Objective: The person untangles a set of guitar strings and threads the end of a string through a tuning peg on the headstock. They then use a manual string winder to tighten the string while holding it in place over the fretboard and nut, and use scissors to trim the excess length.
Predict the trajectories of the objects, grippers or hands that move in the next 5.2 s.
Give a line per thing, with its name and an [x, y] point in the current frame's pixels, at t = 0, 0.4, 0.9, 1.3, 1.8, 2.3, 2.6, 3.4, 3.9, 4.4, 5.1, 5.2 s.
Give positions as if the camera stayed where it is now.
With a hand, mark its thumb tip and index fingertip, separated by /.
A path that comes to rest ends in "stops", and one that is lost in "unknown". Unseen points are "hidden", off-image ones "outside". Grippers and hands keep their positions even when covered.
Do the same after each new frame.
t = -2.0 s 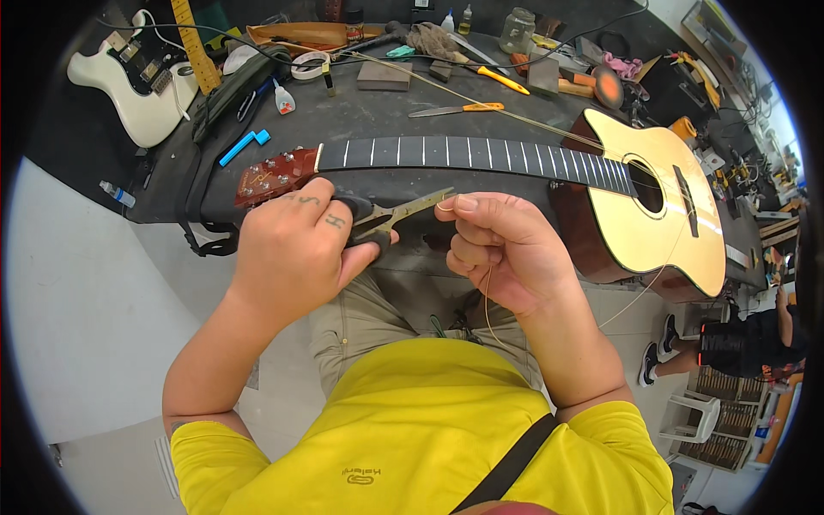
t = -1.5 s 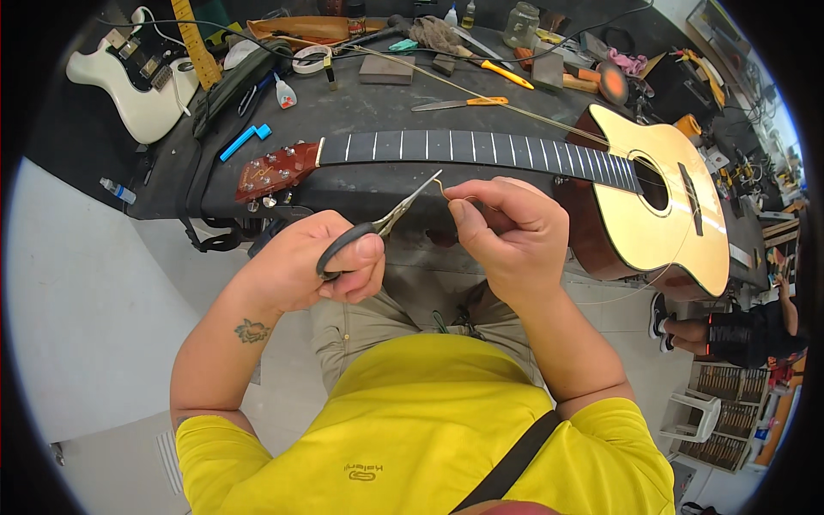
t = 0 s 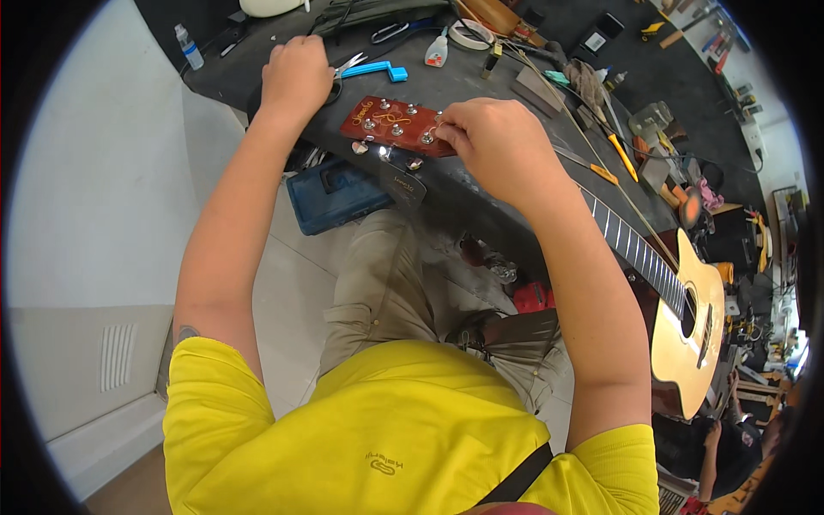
bronze guitar string: [439, 117] [433, 121] [433, 128] [442, 121] [439, 125] [454, 123] [452, 121] [432, 122] [437, 127] [426, 129] stops
left hand: [330, 64]/[314, 56] [417, 124]/[420, 122] [417, 131]/[419, 123] [406, 129]/[421, 118] [416, 130]/[419, 115] [428, 123]/[434, 114] [427, 127]/[435, 120] [411, 125]/[422, 105] [407, 126]/[412, 107] [413, 129]/[415, 113] [413, 128]/[426, 124] [415, 127]/[424, 123]
right hand: [443, 130]/[451, 130] [444, 128]/[445, 126] [445, 132]/[443, 127] [445, 132]/[448, 125] [446, 135]/[456, 132] [451, 135]/[454, 126] [449, 136]/[451, 125] [446, 123]/[437, 119] [445, 122]/[442, 117] [449, 126]/[434, 120] [439, 112]/[439, 113] [437, 113]/[438, 120]

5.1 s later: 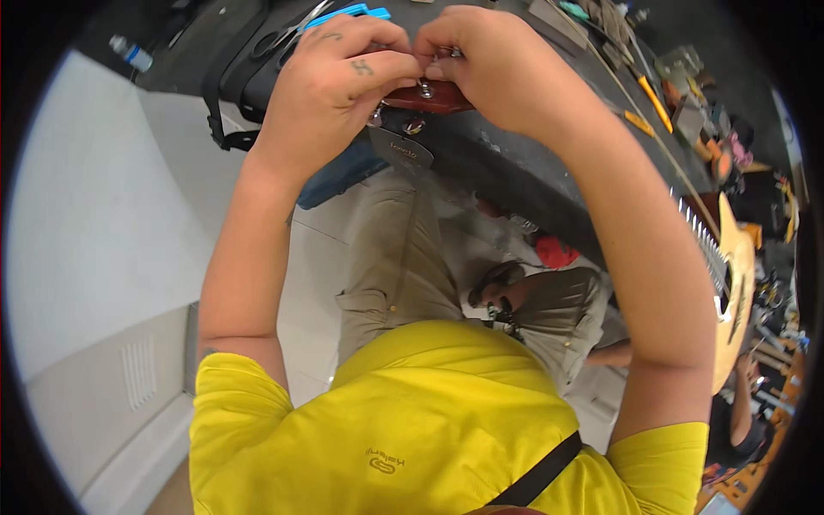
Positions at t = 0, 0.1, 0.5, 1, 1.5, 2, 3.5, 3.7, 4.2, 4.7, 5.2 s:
bronze guitar string: [425, 76] [416, 76] [424, 80] [416, 79] [417, 80] [401, 79] [415, 85] [409, 86] [407, 86] [423, 87] [437, 93]
left hand: [397, 81]/[413, 72] [399, 79]/[411, 72] [394, 80]/[408, 72] [385, 98]/[405, 80] [383, 90]/[398, 77] [366, 78]/[380, 64] [362, 81]/[377, 68] [358, 82]/[375, 70] [358, 87]/[373, 72] [366, 89]/[380, 77] [372, 87]/[385, 77]
right hand: [429, 55]/[429, 56] [427, 57]/[430, 65] [455, 83]/[453, 75] [450, 80]/[453, 79] [465, 102]/[451, 101] [444, 101]/[427, 98] [446, 86]/[417, 91] [442, 87]/[415, 94] [446, 96]/[426, 98] [460, 99]/[448, 100] [472, 112]/[456, 96]

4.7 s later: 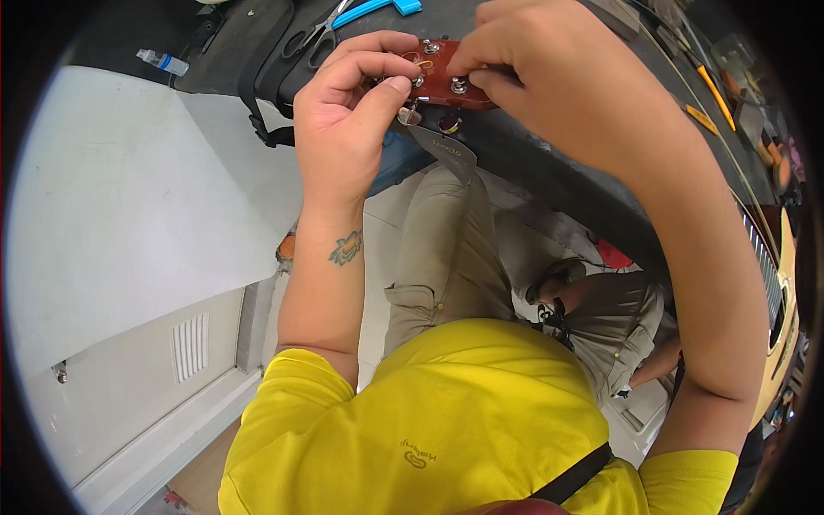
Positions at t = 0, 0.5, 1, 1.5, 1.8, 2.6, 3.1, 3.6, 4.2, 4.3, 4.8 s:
blue string winder: [375, 6] [375, 6] [375, 6] [375, 2] outside [424, 154] [457, 153] [433, 141] [454, 137] [433, 122] [433, 123]
bronze guitar string: [463, 77] [479, 84] [471, 88] [467, 87] [464, 85] [471, 80] [467, 82] [460, 82] [464, 80] [472, 78] [471, 78]
chrome tuning peg: [451, 125] [451, 125] [451, 125] [451, 125] [451, 125] [451, 125] [444, 111] [441, 109] [442, 106] [448, 104] [451, 107]
left hand: [404, 81]/[417, 67] [409, 79]/[422, 68] [418, 84]/[424, 63] [339, 23]/[335, 12] outside [422, 157]/[408, 137] [439, 157]/[434, 161] [442, 152]/[431, 158] [444, 145]/[431, 158] [430, 132]/[422, 147] [430, 136]/[416, 145]
right hand: [506, 90]/[493, 91] [520, 105]/[499, 87] [505, 111]/[492, 97] [512, 102]/[481, 86] [512, 98]/[478, 84] [514, 95]/[482, 80] [510, 97]/[477, 80] [510, 94]/[477, 81] [510, 92]/[477, 79] [511, 94]/[478, 78] [514, 97]/[481, 80]

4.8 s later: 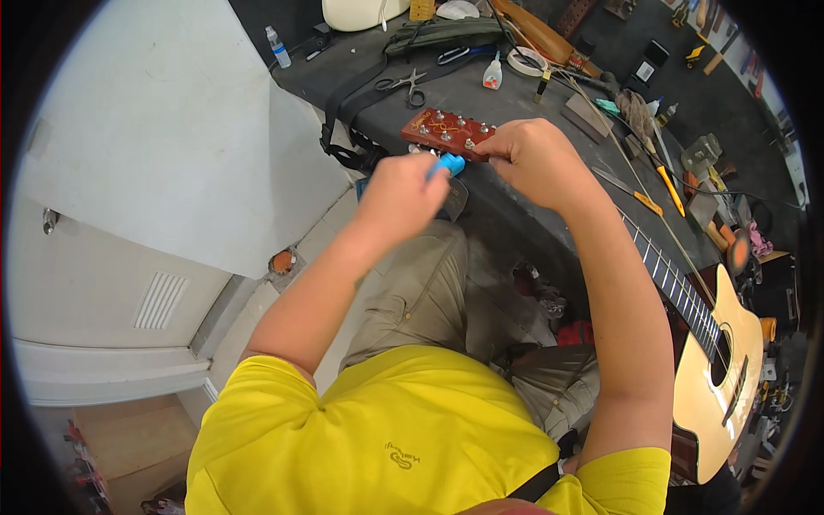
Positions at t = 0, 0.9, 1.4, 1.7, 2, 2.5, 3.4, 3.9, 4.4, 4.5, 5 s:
blue string winder: [445, 165] [445, 174] [440, 161] [439, 167] [444, 172] [439, 168] [460, 176] [458, 177] [450, 174] [461, 175] [456, 179]
left hand: [441, 177]/[429, 182] [450, 188]/[439, 190] [439, 177]/[433, 185] [441, 183]/[431, 191] [446, 184]/[433, 193] [437, 179]/[427, 189] [453, 190]/[442, 197] stops

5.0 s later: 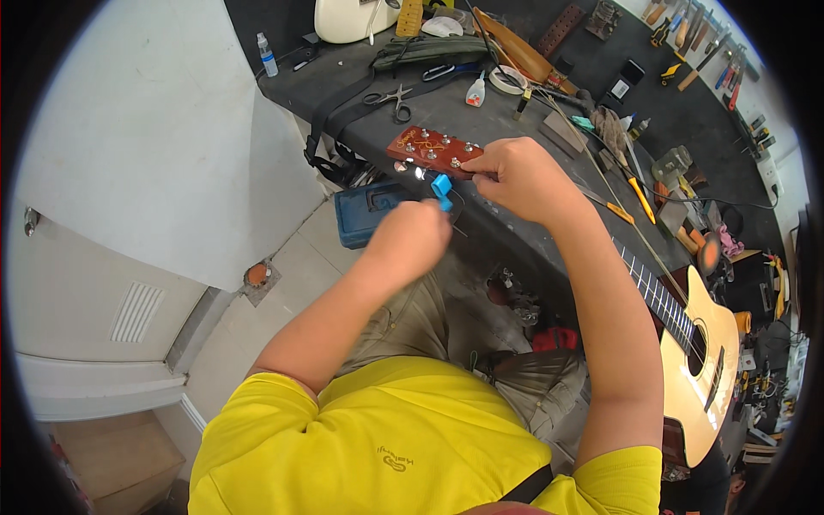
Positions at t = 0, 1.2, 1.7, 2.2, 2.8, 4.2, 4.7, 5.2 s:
blue string winder: [443, 193] [441, 185] [437, 194] [441, 187] [442, 194] [428, 180] [411, 186] [407, 168]
bronze guitar string: [461, 164] [464, 165] [463, 166] [487, 171] [484, 172] [481, 171] [619, 291] [622, 290]
chrome tuning peg: [443, 180] [446, 180] [441, 180] [446, 181] [442, 180] [440, 177] [414, 173] [417, 169]
left hand: [442, 205]/[429, 210] [435, 195]/[423, 205] [439, 210]/[425, 221] [441, 194]/[429, 207] [440, 205]/[427, 214] [432, 188]/[423, 196] [414, 194]/[400, 196] [402, 174]/[396, 191]
right hand: [486, 181]/[468, 163] [489, 183]/[467, 163] [491, 174]/[472, 163] [519, 184]/[506, 170] [522, 189]/[510, 176] [516, 190]/[504, 180] [498, 187]/[496, 184] [496, 185]/[495, 185]

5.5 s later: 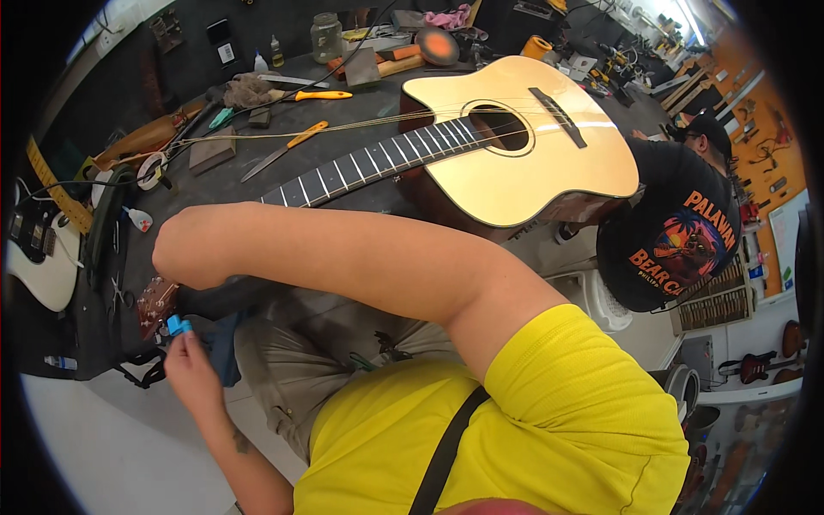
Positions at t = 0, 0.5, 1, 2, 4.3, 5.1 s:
blue string winder: [180, 327] [183, 331] [171, 332] [174, 345] [262, 279] [260, 274]
bronze guitar string: [366, 184] [331, 196] [328, 193] [314, 201] stops
left hand: [182, 333]/[190, 348] [188, 334]/[200, 347] [167, 342]/[182, 347] [178, 350]/[185, 353] [244, 290]/[233, 238] [242, 286]/[234, 236]
right hand: [198, 274]/[197, 271] [196, 291]/[195, 284] [189, 285]/[188, 279] [235, 308]/[227, 293] [375, 216]/[395, 166] [374, 216]/[393, 166]

